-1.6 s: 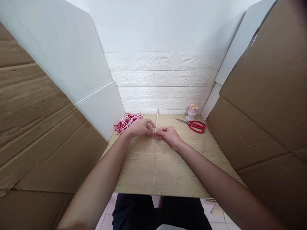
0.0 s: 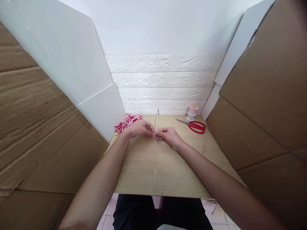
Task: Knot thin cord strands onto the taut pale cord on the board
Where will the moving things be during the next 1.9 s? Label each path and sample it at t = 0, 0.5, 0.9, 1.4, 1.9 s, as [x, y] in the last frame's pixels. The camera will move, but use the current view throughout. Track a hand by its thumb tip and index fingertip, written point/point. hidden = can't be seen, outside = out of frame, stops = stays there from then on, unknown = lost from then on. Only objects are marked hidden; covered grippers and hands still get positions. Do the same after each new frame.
right hand: [155, 135]/[156, 135] [160, 135]/[162, 138] [161, 136]/[161, 138] [163, 136]/[161, 137] [162, 135]/[163, 136]

